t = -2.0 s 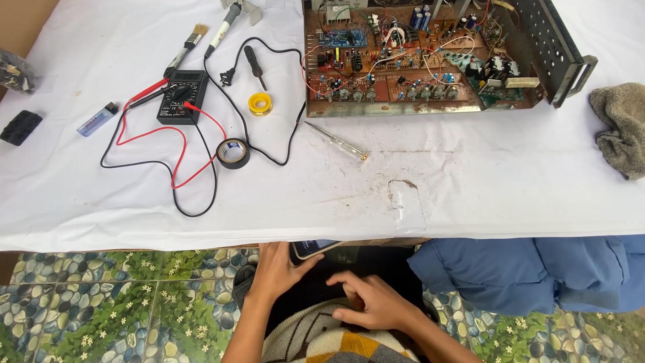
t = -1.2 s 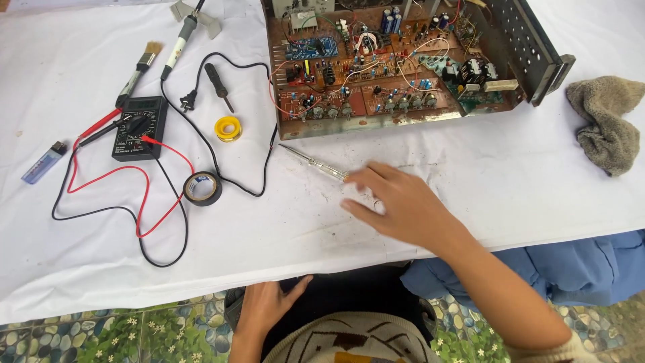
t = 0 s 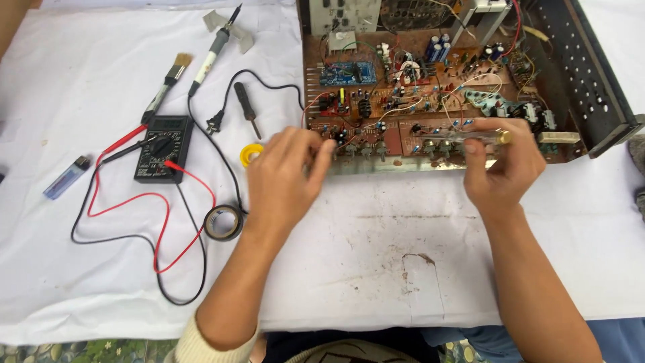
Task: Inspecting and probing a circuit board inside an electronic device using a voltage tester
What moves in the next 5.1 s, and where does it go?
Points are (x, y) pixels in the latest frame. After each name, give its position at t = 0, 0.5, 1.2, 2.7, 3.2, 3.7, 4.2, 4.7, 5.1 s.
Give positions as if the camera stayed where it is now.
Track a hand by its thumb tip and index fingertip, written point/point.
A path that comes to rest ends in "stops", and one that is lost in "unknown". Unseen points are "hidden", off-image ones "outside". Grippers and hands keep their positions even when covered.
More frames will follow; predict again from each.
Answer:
clear voltage tester screwdriver: (464, 136) (433, 133) (395, 226) (394, 233) (395, 218) (380, 205) (424, 149) (462, 118) (451, 123)
left hand: (327, 141)/(315, 150) (321, 140)/(317, 160) (153, 116)/(183, 106) unknown
right hand: (468, 133)/(480, 121) (425, 134)/(447, 128) (376, 232)/(361, 208) (496, 309)/(505, 337) (425, 244)/(427, 242) (372, 219)/(388, 201) (425, 151)/(417, 131) (470, 116)/(479, 106) (451, 124)/(468, 115)

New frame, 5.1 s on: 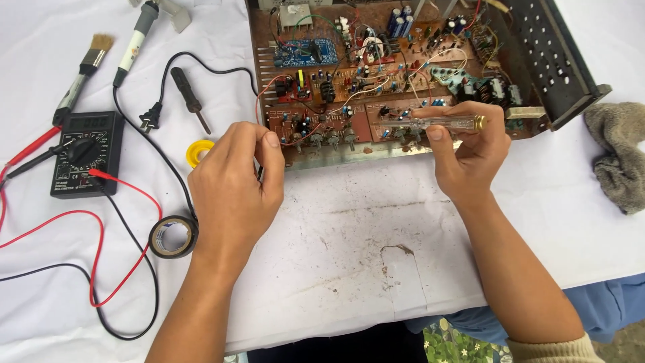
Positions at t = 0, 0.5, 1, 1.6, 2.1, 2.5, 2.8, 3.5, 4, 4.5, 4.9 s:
clear voltage tester screwdriver: (433, 123) (443, 123) (480, 107) (403, 134) (401, 137) (404, 138) (404, 137) (397, 132) (398, 136) stops
left hand: (271, 133)/(273, 145) (264, 138)/(260, 164) (269, 152)/(272, 162) (271, 148)/(275, 153) (267, 160)/(275, 148) (269, 151)/(283, 148) (268, 152)/(282, 145) (278, 150)/(283, 132) (284, 145)/(288, 132) (289, 145)/(294, 136) (289, 146)/(297, 138)
right hand: (432, 124)/(450, 112) (447, 119)/(478, 99) (514, 102)/(533, 78) (414, 130)/(430, 114) (412, 132)/(425, 113) (415, 132)/(423, 114) (415, 129)/(421, 112) (401, 133)/(411, 108) (401, 131)/(408, 110) stops

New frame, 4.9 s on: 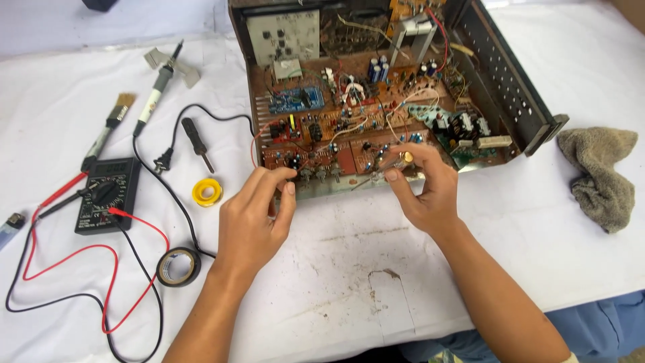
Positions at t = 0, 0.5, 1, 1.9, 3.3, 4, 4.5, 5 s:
clear voltage tester screwdriver: (382, 171) (374, 183) (370, 188) (452, 124) (453, 123) (434, 141) (387, 161) (337, 131)
left hand: (289, 182)/(296, 174) (285, 180)/(292, 171) (286, 179)/(292, 171) (287, 178)/(293, 169) (285, 180)/(290, 169) (284, 179)/(290, 171) (279, 177)/(284, 166) (265, 176)/(270, 163)
right hand: (386, 166)/(392, 150) (373, 179)/(376, 163) (371, 182)/(372, 170) (458, 115)/(470, 105) (459, 112)/(476, 101) (435, 134)/(462, 130) (386, 162)/(402, 155) (334, 128)/(346, 116)

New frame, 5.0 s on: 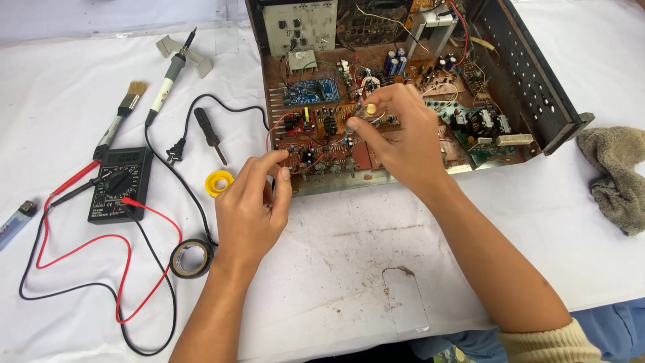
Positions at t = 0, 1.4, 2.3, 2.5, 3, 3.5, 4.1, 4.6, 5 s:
clear voltage tester screwdriver: (355, 122) (335, 117) stops
right hand: (352, 118)/(365, 107) (340, 109)/(338, 94) (347, 104)/(344, 91) (347, 104)/(344, 91) (347, 105)/(339, 87) (349, 111)/(346, 96) (344, 112)/(343, 97) stops

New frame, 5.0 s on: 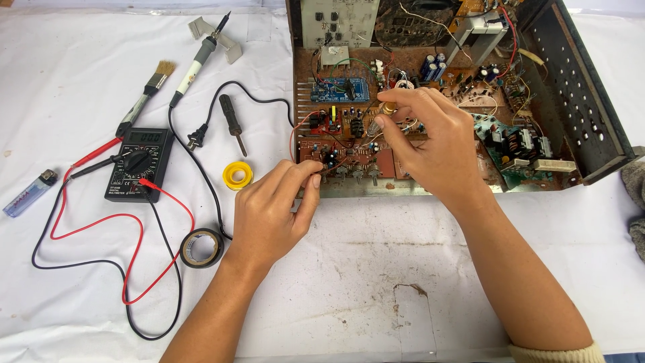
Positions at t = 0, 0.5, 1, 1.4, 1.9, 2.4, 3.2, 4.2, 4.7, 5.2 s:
clear voltage tester screwdriver: (375, 125) (375, 125) (374, 128) (375, 130) (378, 128) (374, 135) (370, 122) (554, 145) (603, 137) (592, 169)
left hand: (314, 173)/(319, 166) (316, 172)/(321, 166) (316, 172)/(321, 165) (318, 170)/(323, 162) (315, 166)/(323, 158) (310, 168)/(317, 158) (296, 167)/(299, 150) (272, 169)/(255, 138) (270, 176)/(232, 160) (206, 156)/(111, 141)
right hand: (382, 114)/(380, 99) (383, 113)/(378, 99) (384, 120)/(377, 102) (376, 122)/(386, 106) (377, 122)/(386, 109) (376, 123)/(387, 110) (380, 122)/(373, 94) (564, 124)/(565, 134) outside (605, 122)/(584, 168)

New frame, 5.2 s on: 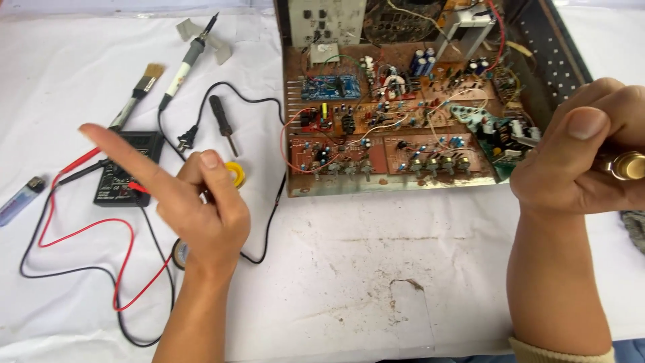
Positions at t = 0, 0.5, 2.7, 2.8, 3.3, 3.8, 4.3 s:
clear voltage tester screwdriver: (584, 156) (608, 69) hidden outside outside (590, 139) (580, 140)
left hand: (197, 155)/(98, 142) (203, 177)/(129, 183) (42, 177)/(108, 199) (46, 183)/(99, 192) (105, 174)/(35, 167) (170, 155)/(129, 114) (228, 168)/(269, 144)
right hand: (596, 107)/(577, 155) (637, 15)/outside unknown

